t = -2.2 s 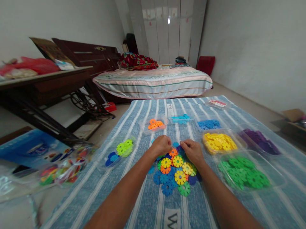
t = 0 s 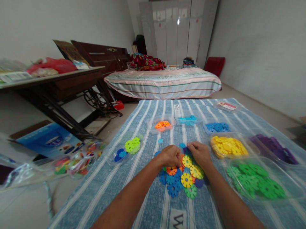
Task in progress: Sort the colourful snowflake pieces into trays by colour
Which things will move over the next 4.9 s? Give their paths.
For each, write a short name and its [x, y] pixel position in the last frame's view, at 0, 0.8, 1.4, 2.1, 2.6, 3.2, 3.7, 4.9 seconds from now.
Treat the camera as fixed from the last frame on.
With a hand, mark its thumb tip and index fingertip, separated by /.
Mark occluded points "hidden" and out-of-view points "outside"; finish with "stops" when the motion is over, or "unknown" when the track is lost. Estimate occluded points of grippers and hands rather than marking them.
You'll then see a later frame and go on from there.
yellow snowflake piece: [187, 161] [187, 161] [189, 161] [192, 145] hidden hidden hidden hidden
left hand: [179, 167]/[178, 164] [163, 127]/[163, 129] [190, 165]/[186, 160] [192, 145]/[187, 145] [180, 152]/[180, 152] [173, 168]/[170, 160] [172, 160]/[170, 159] [208, 140]/[210, 136]

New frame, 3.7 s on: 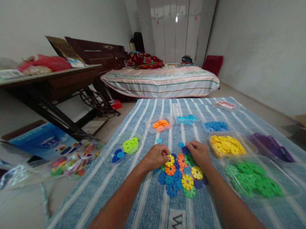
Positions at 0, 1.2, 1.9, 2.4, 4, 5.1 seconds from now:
orange snowflake piece: [170, 170] [170, 170] [170, 167] [207, 141] [220, 145] [220, 145]
green snowflake piece: [166, 152] [166, 152] [166, 152] hidden hidden [174, 158]
left hand: [171, 160]/[169, 159] [207, 140]/[209, 136] [171, 172]/[171, 168] [200, 141]/[201, 135] [196, 150]/[196, 149] [175, 161]/[172, 159]

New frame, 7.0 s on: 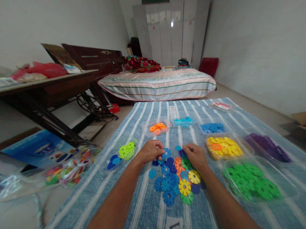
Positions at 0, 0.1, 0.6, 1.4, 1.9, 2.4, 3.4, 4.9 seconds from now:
dark blue snowflake piece: [155, 162] [155, 162] [155, 162] [156, 161] [155, 163] [123, 154] hidden hidden
left hand: [166, 152]/[164, 152] [168, 150]/[167, 149] [197, 124]/[196, 121] [156, 166]/[158, 163] [156, 168]/[156, 163] [124, 156]/[124, 153] [112, 166]/[114, 164] [168, 134]/[170, 134]

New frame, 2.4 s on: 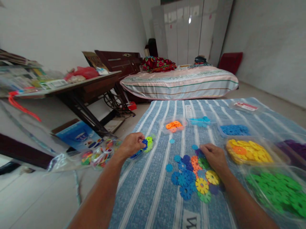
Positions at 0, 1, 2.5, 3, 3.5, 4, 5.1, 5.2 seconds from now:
small light blue snowflake piece: [172, 141] [172, 141] hidden hidden [181, 140] hidden hidden hidden
left hand: [145, 146]/[145, 143] [134, 154]/[135, 153] [184, 130]/[187, 131] [173, 141]/[170, 143] [182, 138]/[180, 140] [190, 140]/[189, 141] [187, 158]/[186, 157] [186, 156]/[185, 155]

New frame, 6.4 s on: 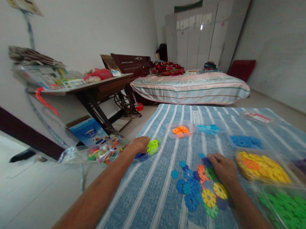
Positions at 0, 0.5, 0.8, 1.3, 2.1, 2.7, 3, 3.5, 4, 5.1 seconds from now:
small light blue snowflake piece: [175, 174] [175, 174] [175, 174] [175, 174] [175, 172] [186, 149] [205, 118] hidden hidden hidden
left hand: [144, 152]/[149, 145] [149, 148]/[153, 142] [147, 147]/[149, 144] [174, 165]/[175, 166] [171, 176]/[173, 174] [188, 151]/[186, 149] [204, 115]/[201, 115] [180, 133]/[181, 128] [179, 139]/[180, 134] [200, 158]/[201, 158]
right hand: [209, 156]/[207, 159] [209, 156]/[207, 159] [209, 155]/[207, 159] [209, 154]/[207, 159] [209, 154]/[207, 159] [208, 152]/[206, 159] [208, 152]/[207, 159] [208, 152]/[206, 158] [209, 153]/[207, 159] [215, 151]/[210, 155]

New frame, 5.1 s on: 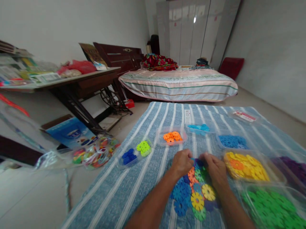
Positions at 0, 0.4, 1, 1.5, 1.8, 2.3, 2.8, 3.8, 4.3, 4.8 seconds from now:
small light blue snowflake piece: [193, 160] [179, 157] hidden hidden hidden hidden hidden hidden hidden hidden
small dark blue snowflake piece: hidden [195, 161] [195, 161] [200, 157] [183, 160] [176, 169] [149, 153] hidden hidden hidden
left hand: [191, 161]/[192, 161] [176, 156]/[177, 157] [195, 148]/[195, 149] [201, 164]/[200, 161] [186, 160]/[186, 158] [174, 172]/[176, 169] [149, 156]/[148, 155] [171, 190]/[172, 188] [179, 200]/[177, 199] [181, 204]/[178, 198]
right hand: [205, 154]/[201, 157] [205, 154]/[200, 160] [211, 150]/[205, 154] [211, 151]/[205, 153] [210, 151]/[205, 155] [209, 152]/[204, 156] stops

